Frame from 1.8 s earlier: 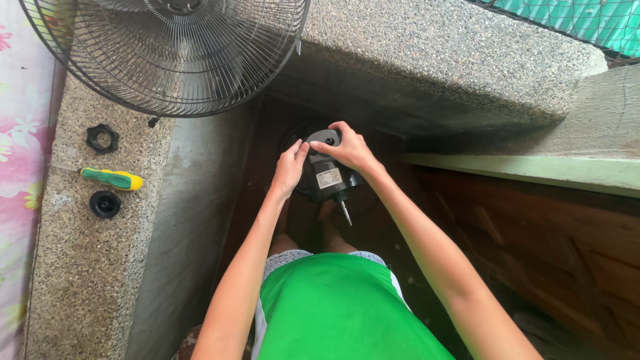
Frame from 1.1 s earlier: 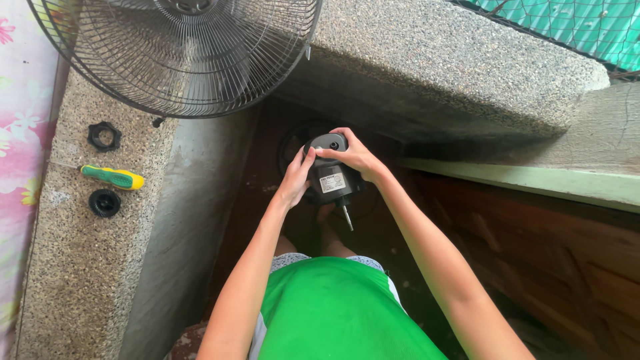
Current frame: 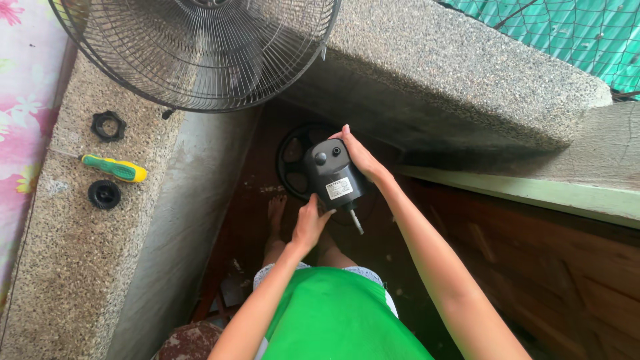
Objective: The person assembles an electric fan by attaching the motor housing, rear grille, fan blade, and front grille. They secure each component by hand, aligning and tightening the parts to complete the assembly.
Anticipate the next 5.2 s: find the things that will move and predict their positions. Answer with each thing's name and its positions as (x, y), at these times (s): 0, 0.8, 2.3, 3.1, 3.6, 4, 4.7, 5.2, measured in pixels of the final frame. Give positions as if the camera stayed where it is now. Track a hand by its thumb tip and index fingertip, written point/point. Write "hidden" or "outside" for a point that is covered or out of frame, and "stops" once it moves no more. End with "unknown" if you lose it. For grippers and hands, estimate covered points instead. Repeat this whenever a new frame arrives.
black fan motor housing: (334, 174) (338, 172) (339, 175) (342, 156) stops
black wire rear fan grille: (200, 10) (200, 10) (200, 10) (200, 10) outside outside outside (415, 186)
left hand: (334, 212)/(323, 203) (323, 212)/(306, 151) (319, 153)/(315, 141) (206, 167)/(211, 166) (109, 83)/(80, 74) (92, 16)/(81, 21) (84, 27)/(94, 1) (226, 184)/(270, 156)
right hand: (346, 127)/(329, 143) (366, 161)/(370, 132) (333, 155)/(347, 141) (257, 134)/(262, 130) (286, 38)/(315, 18) (320, 17)/(329, 18) (389, 124)/(391, 124) (472, 244)/(450, 227)

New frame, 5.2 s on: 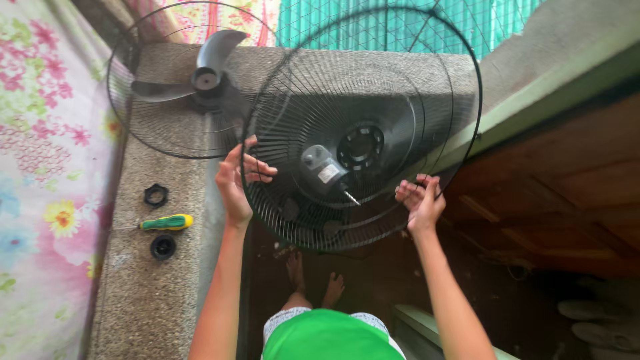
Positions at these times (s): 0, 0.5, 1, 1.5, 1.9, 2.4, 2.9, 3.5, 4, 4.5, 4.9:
black wire rear fan grille: (361, 140) (366, 210) (352, 195) (361, 200) (367, 228) (358, 217) (357, 210) (368, 215) (364, 220) (352, 208) (349, 199)
left hand: (224, 162)/(250, 144) (310, 205)/(300, 174) (283, 182)/(283, 156) (270, 211)/(273, 193) (240, 208)/(252, 198) (308, 204)/(313, 184) (287, 221)/(290, 203) (299, 252)/(299, 234) (295, 264)/(293, 250) (290, 245)/(290, 228) (285, 241)/(286, 223)
right hand: (439, 177)/(420, 178) (419, 253)/(403, 253) (426, 242)/(392, 234) (440, 226)/(423, 228) (441, 173)/(440, 172) (399, 178)/(405, 158) (426, 172)/(425, 173) (424, 160)/(424, 160) (406, 165)/(409, 167) (401, 160)/(399, 160) (398, 155)/(398, 154)

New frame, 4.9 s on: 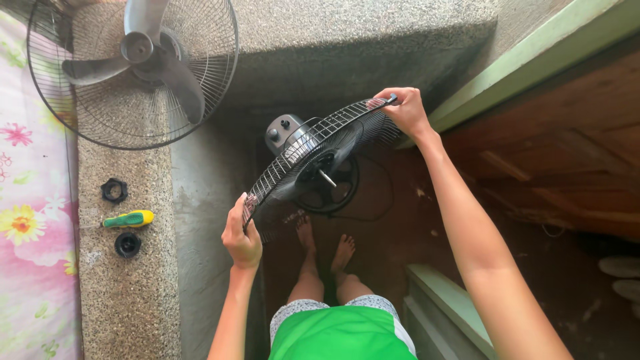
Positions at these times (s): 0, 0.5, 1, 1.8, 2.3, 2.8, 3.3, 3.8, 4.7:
black wire rear fan grille: (320, 160) (317, 159) (318, 159) (316, 160) (307, 155) (306, 157) (301, 157) (298, 170) (273, 187)
left hand: (247, 216)/(242, 197) (248, 206)/(241, 193) (247, 204)/(240, 193) (259, 163)/(253, 145) (254, 174)/(253, 153) (255, 182)/(250, 160) (257, 182)/(251, 161) (256, 187)/(249, 168) (250, 200)/(231, 191)
right hand: (372, 103)/(373, 101) (369, 100)/(367, 98) (365, 98)/(367, 94) (368, 102)/(368, 99) (366, 100)/(365, 98) (362, 96)/(361, 93) (360, 108)/(378, 66) (288, 165)/(269, 137) (268, 159)/(253, 160)

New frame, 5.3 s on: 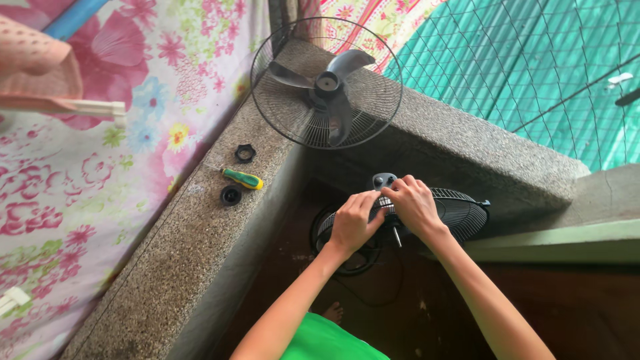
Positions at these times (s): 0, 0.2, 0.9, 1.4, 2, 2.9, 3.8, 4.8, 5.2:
black wire rear fan grille: (398, 218) (402, 219) (399, 215) (397, 212) (391, 202) (393, 204) (412, 209) (434, 230) (432, 230)
black lobed plastic lock nut: (245, 153) (245, 153) (245, 153) (245, 153) (245, 153) (245, 153) (353, 154) (474, 208) (477, 214)
left hand: (384, 210)/(377, 192) (385, 209)/(376, 193) (377, 211)/(375, 196) (368, 209)/(378, 186) (371, 200)/(372, 175) (366, 197)/(360, 183) (375, 205)/(374, 189) (390, 217)/(389, 211) (388, 214)/(389, 208)
right hand: (395, 199)/(386, 190) (395, 201)/(386, 192) (396, 197)/(386, 190) (399, 196)/(386, 190) (383, 212)/(375, 178) (248, 165)/(243, 150) (341, 172)/(341, 148) (454, 204)/(482, 190) (455, 209)/(484, 194)

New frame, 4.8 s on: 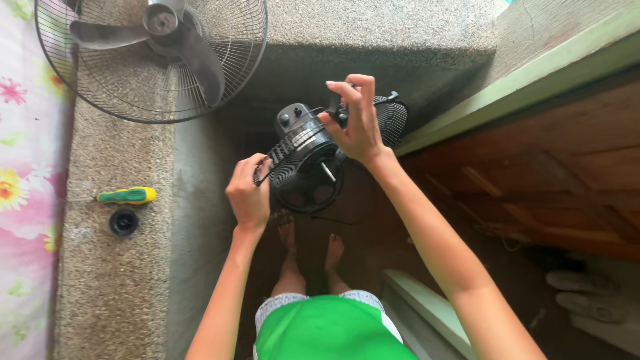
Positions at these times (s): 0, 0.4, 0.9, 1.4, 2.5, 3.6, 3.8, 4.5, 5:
black lobed plastic lock nut: (338, 108) (338, 114) (347, 171) (332, 169) (350, 187) (333, 176) (327, 167) (321, 159) (324, 160)
right hand: (319, 114)/(334, 81) (317, 121)/(333, 87) (345, 168)/(348, 160) (319, 178)/(332, 159) (336, 190)/(351, 179) (318, 181)/(342, 165) (313, 172)/(335, 157) (308, 165)/(331, 160) (311, 161)/(334, 161)

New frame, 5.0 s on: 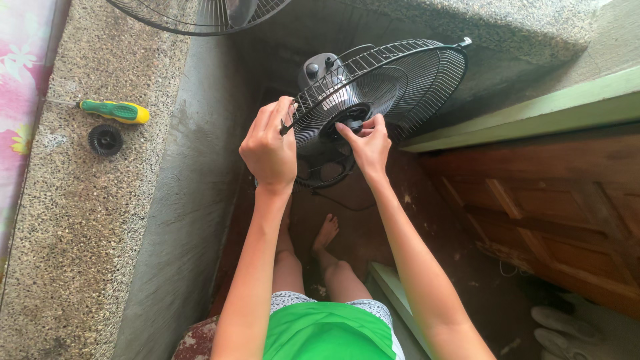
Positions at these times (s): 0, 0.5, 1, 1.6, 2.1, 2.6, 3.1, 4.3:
right hand: (339, 125)/(364, 131) (347, 117)/(361, 121) (339, 133)/(360, 127) (342, 126)/(360, 130) (357, 120)/(354, 134) (361, 128)/(342, 138) (360, 135)/(347, 141) (348, 127)/(361, 130)

